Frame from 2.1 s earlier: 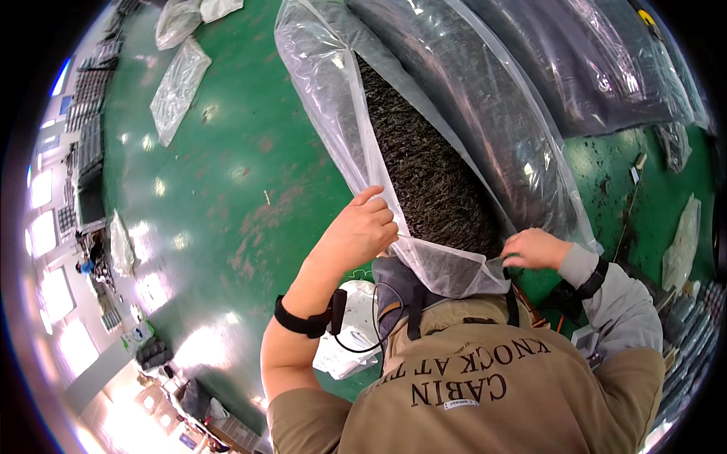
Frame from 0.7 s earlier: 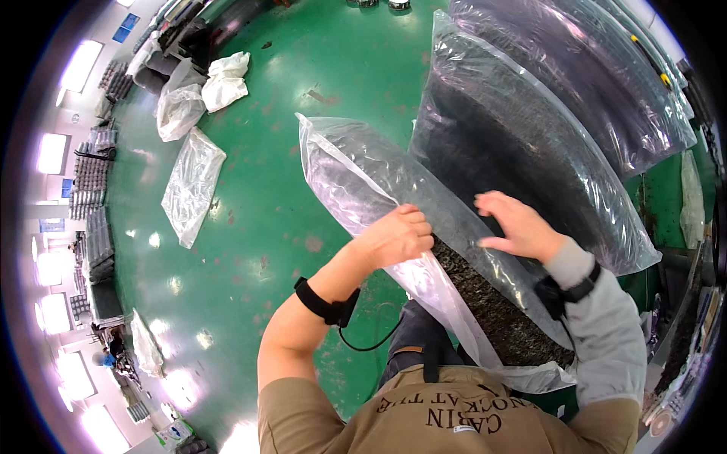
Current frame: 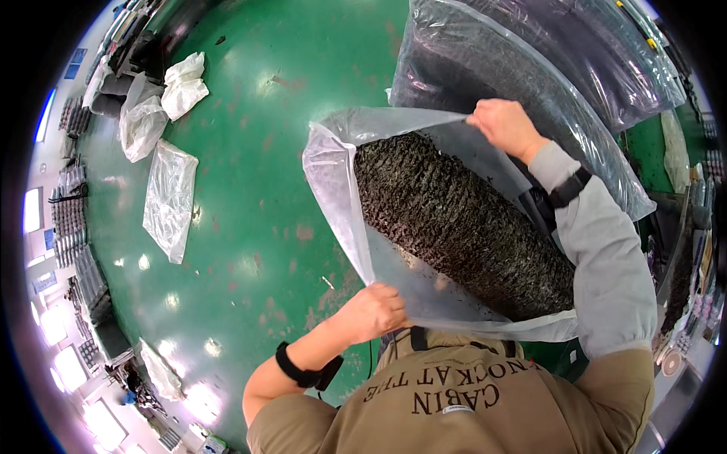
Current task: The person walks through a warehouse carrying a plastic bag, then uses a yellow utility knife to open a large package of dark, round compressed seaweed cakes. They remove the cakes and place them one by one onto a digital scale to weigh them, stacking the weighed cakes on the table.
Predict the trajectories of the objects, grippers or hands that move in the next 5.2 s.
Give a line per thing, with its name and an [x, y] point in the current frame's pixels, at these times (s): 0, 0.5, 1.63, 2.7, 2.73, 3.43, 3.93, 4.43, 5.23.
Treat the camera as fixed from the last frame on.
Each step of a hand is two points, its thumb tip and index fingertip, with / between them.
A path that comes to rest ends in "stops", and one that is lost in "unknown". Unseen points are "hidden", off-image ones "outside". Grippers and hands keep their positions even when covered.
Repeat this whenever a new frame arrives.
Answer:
clear plastic bag of seaweed cakes: [437, 227] [429, 237] [473, 259] stops
stack of round seaweed cakes: [517, 272] [517, 272] [524, 298] [599, 304] [600, 300] [601, 279] [594, 269] [597, 271] [623, 271]
stack of round seaweed cakes: [403, 182] [403, 182] [410, 159] [540, 206] [540, 206] [546, 180] [574, 190] [574, 190] [502, 161]
left hand: [405, 327]/[392, 322] [406, 316]/[399, 308] [447, 274]/[462, 258] [556, 310]/[564, 273] [557, 305]/[567, 270] [524, 213]/[521, 196] [588, 273]/[602, 247] [564, 238]/[556, 218] [499, 228]/[504, 209]
right hand: [470, 122]/[481, 123] [467, 225]/[466, 201] [500, 209]/[497, 176] [620, 285]/[611, 234] [623, 283]/[613, 227] [626, 262]/[609, 225] [615, 199]/[612, 193] [629, 210]/[631, 165] [620, 271]/[611, 238]

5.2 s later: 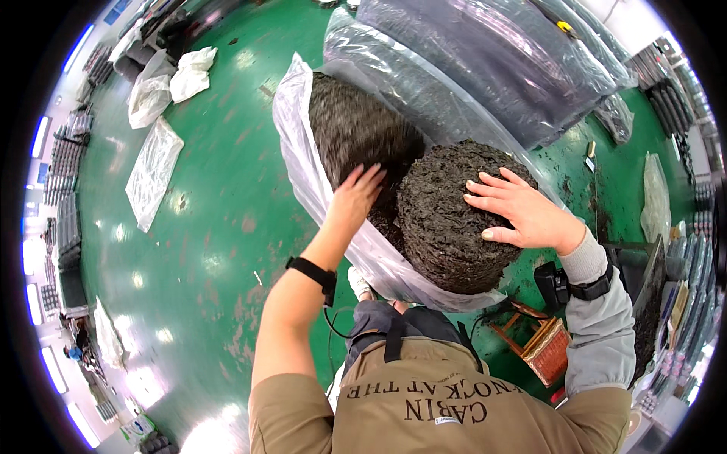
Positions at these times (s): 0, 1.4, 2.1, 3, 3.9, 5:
stack of round seaweed cakes: [463, 216] [601, 261] [647, 308] [675, 244] [675, 264] [667, 274]
stack of round seaweed cakes: [361, 131] [379, 151] [379, 151] hidden hidden hidden
single round seaweed cake: hidden hidden [668, 290] hidden [685, 265] [682, 322]
left hand: [371, 203]/[379, 186] [582, 304]/[603, 259] [659, 310]/[667, 297] [683, 244]/[689, 243] [684, 266]/[686, 271] [684, 310]/[686, 318]
right hand: [484, 236]/[471, 197] [591, 334]/[589, 303] [617, 350]/[616, 328] [660, 270]/[655, 259] [659, 281]/[657, 273] [639, 277]/[635, 274]

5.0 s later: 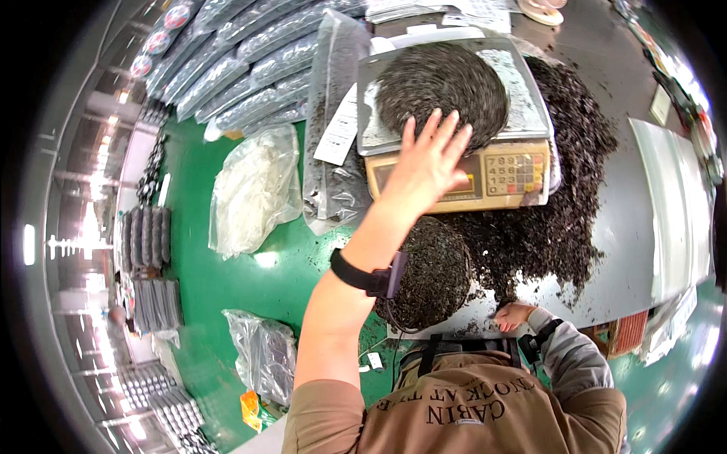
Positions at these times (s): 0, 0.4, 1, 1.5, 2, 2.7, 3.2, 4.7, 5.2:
white paper slip: [338, 127] [338, 127] [338, 127] [350, 119] [351, 125] [366, 213] [361, 195] [429, 26] [429, 26]
large plastic-wrapped seaweed package: [335, 125] [335, 125] [335, 125] [335, 125] [335, 125] [335, 125] [335, 125] [352, 75] [309, 116]
left hand: [460, 167]/[468, 129] [344, 212]/[346, 195] [348, 195]/[352, 177] [353, 154]/[347, 132] [323, 153]/[324, 148] [297, 268]/[302, 248] [282, 285]/[288, 270] [341, 41]/[348, 39] [294, 60]/[304, 65]
right hand: [495, 318]/[494, 321] [532, 267]/[531, 269] [507, 249]/[505, 240] [579, 282]/[596, 277] [601, 180]/[614, 160] [313, 234]/[321, 223] [301, 213]/[304, 204] [345, 100]/[370, 83] [288, 196]/[300, 195]

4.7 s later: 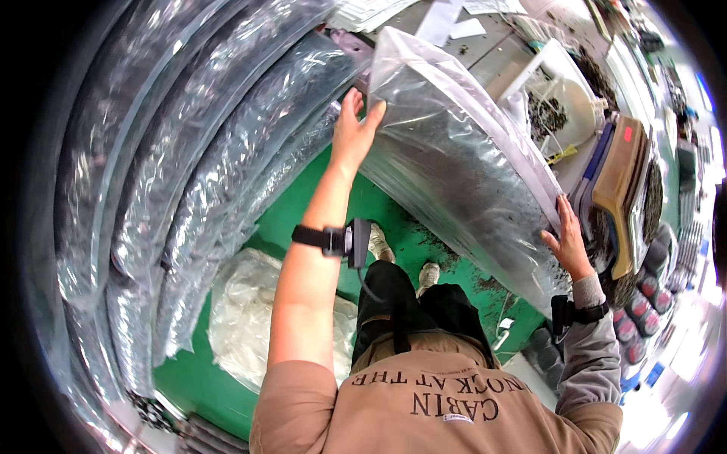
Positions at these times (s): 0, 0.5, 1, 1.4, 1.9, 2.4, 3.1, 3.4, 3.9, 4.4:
large plastic-wrapped seaweed package: [466, 170] [439, 271] [411, 306] [450, 334] [528, 386] [527, 360] [494, 343] [478, 333] [538, 327] [511, 268]
left hand: [380, 106]/[358, 90] [262, 204]/[271, 193] [247, 296]/[258, 277] [349, 352]/[351, 317] [504, 428]/[528, 408] [548, 423]/[557, 405] [444, 412]/[441, 375] [331, 382]/[326, 348] [419, 255]/[420, 235] [500, 244]/[484, 226]
right hand: [541, 233]/[561, 196] [533, 345]/[558, 334] [473, 388]/[488, 383] [504, 390]/[518, 390] [527, 400]/[533, 395] [529, 376]/[532, 370] [531, 364]/[527, 363] [531, 357]/[523, 354] [585, 364]/[583, 359] [575, 364]/[577, 360]

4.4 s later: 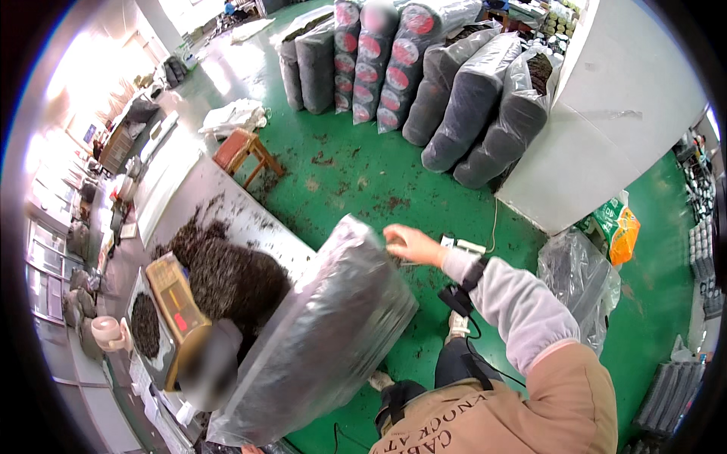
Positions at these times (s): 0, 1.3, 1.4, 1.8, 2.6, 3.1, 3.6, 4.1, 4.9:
clear plastic bag of seaweed cakes: [318, 68] [318, 68] [318, 68] [318, 68] [336, 30] [342, 45] [337, 44] stops
left hand: [237, 440]/[241, 435] [343, 158]/[353, 150] [337, 146]/[343, 142] [322, 130]/[321, 131] [320, 24]/[322, 23] [339, 26]/[343, 25] [332, 25]/[332, 24] [322, 25]/[322, 25] [318, 24]/[317, 24]
right hand: [387, 248]/[387, 236] [426, 110]/[426, 114] [414, 79]/[413, 83] outside outside outside unknown

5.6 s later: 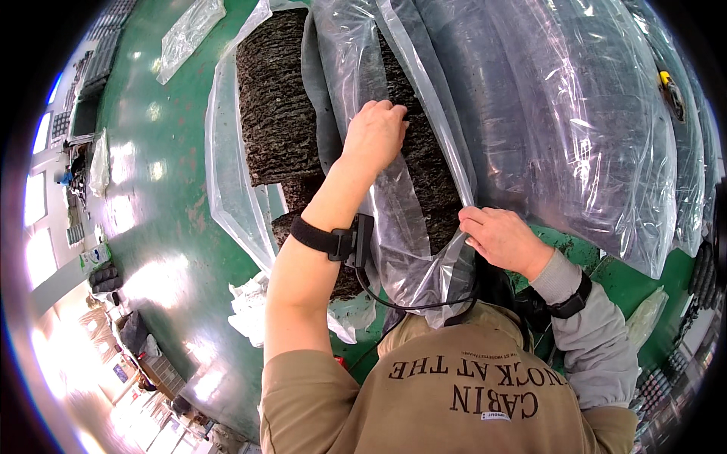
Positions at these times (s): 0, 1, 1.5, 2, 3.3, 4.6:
large plastic-wrapped seaweed package: hidden hidden hidden hidden [622, 402] [602, 398]
clear plastic bag of seaweed cakes: [403, 165] [399, 143] [402, 130] [402, 130] hidden hidden
yellow utility knife: [671, 94] [671, 94] [665, 87] hidden [604, 398] [595, 423]
left hand: [401, 122]/[402, 114] [409, 179]/[412, 155] [356, 255]/[368, 242] [541, 249]/[578, 248] [648, 356]/[645, 360] [594, 412]/[596, 407]
right hand: [471, 240]/[471, 231] [581, 310]/[578, 280] [660, 95]/[651, 65] unknown

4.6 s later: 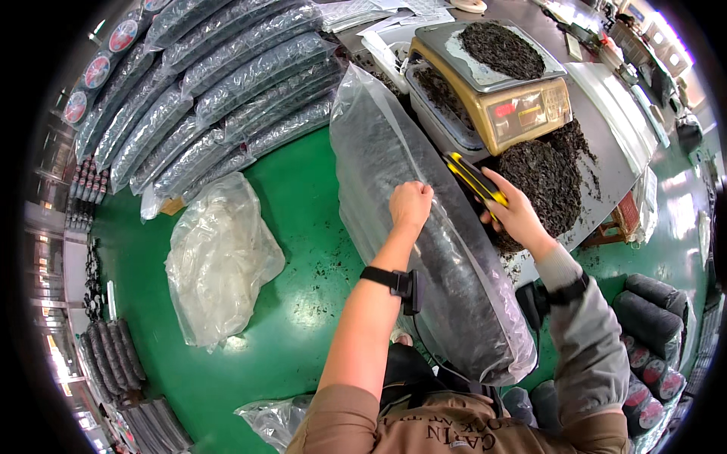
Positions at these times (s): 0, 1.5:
large plastic-wrapped seaweed package: [426, 233] [385, 249]
yellow utility knife: [476, 182] [448, 119]
left hand: [427, 188]/[422, 200] [338, 220]/[339, 236]
right hand: [489, 205]/[484, 173] [452, 121]/[446, 121]

